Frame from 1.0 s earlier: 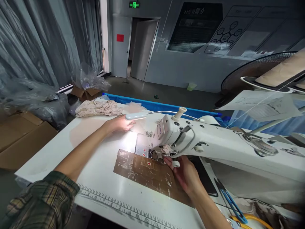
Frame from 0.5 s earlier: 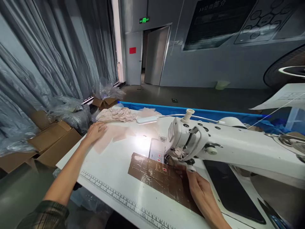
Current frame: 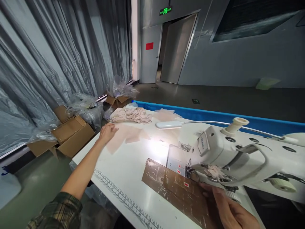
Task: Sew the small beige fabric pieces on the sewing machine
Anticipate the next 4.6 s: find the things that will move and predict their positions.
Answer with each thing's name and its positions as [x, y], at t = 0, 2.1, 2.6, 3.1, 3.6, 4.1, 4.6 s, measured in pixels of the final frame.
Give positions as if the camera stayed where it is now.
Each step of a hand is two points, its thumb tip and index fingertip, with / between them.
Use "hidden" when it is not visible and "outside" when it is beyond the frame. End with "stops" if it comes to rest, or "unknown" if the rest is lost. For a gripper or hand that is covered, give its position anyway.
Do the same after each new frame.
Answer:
sheer beige fabric piece: [117, 140] [124, 142] [130, 162] [139, 175] outside [178, 204] [178, 187]
left hand: [116, 129]/[116, 129] [125, 150]/[124, 151] [130, 170]/[130, 170] [131, 143]/[132, 136] [161, 169]/[167, 160] [181, 196]/[173, 195] [173, 170]/[171, 163]

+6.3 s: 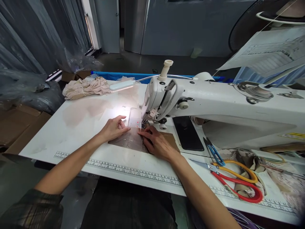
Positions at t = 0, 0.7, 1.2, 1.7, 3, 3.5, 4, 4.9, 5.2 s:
left hand: [130, 129]/[127, 118] [128, 126]/[127, 119] [132, 163]/[129, 162] [130, 160]/[129, 161] [137, 137]/[138, 137] [140, 131]/[140, 128] stops
right hand: [144, 138]/[138, 133] [148, 141]/[138, 138] [148, 141]/[138, 137] [149, 142]/[138, 139] [148, 147]/[138, 146] [148, 141]/[140, 136] stops

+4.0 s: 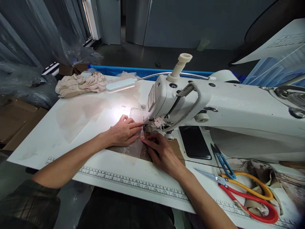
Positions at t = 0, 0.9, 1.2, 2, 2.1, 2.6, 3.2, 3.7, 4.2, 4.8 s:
sheer beige fabric piece: [133, 144] [132, 143] [132, 143] [134, 143] [135, 143] [135, 141] [134, 135] [137, 133] [139, 138] [139, 140]
left hand: [139, 135]/[141, 130] [140, 136]/[142, 129] [140, 136]/[143, 129] [140, 139]/[140, 139] [138, 141]/[140, 140] [139, 141]/[140, 136] [142, 134]/[140, 128] [138, 128]/[137, 123] [138, 142]/[138, 141] [136, 134]/[142, 136]
right hand: [150, 146]/[141, 140] [150, 146]/[140, 140] [150, 146]/[140, 140] [150, 147]/[141, 140] [150, 147]/[141, 139] [150, 148]/[141, 140] [150, 147]/[141, 138] [157, 141]/[150, 134] [157, 139]/[150, 136] [155, 136]/[153, 136]

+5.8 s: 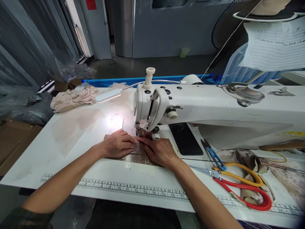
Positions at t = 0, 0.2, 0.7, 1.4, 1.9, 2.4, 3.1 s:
sheer beige fabric piece: [134, 148] [134, 147] [135, 147] [132, 146] [132, 144] [131, 139] [131, 136]
left hand: [133, 148]/[134, 149] [132, 147]/[132, 149] [133, 148]/[131, 150] [130, 152]/[131, 149] [132, 150]/[134, 143] [131, 146]/[134, 138] [130, 140]/[135, 134]
right hand: [145, 145]/[136, 137] [145, 144]/[137, 137] [147, 142]/[138, 137] [144, 146]/[137, 141] [145, 145]/[137, 138] [145, 143]/[137, 138] [151, 135]/[150, 140]

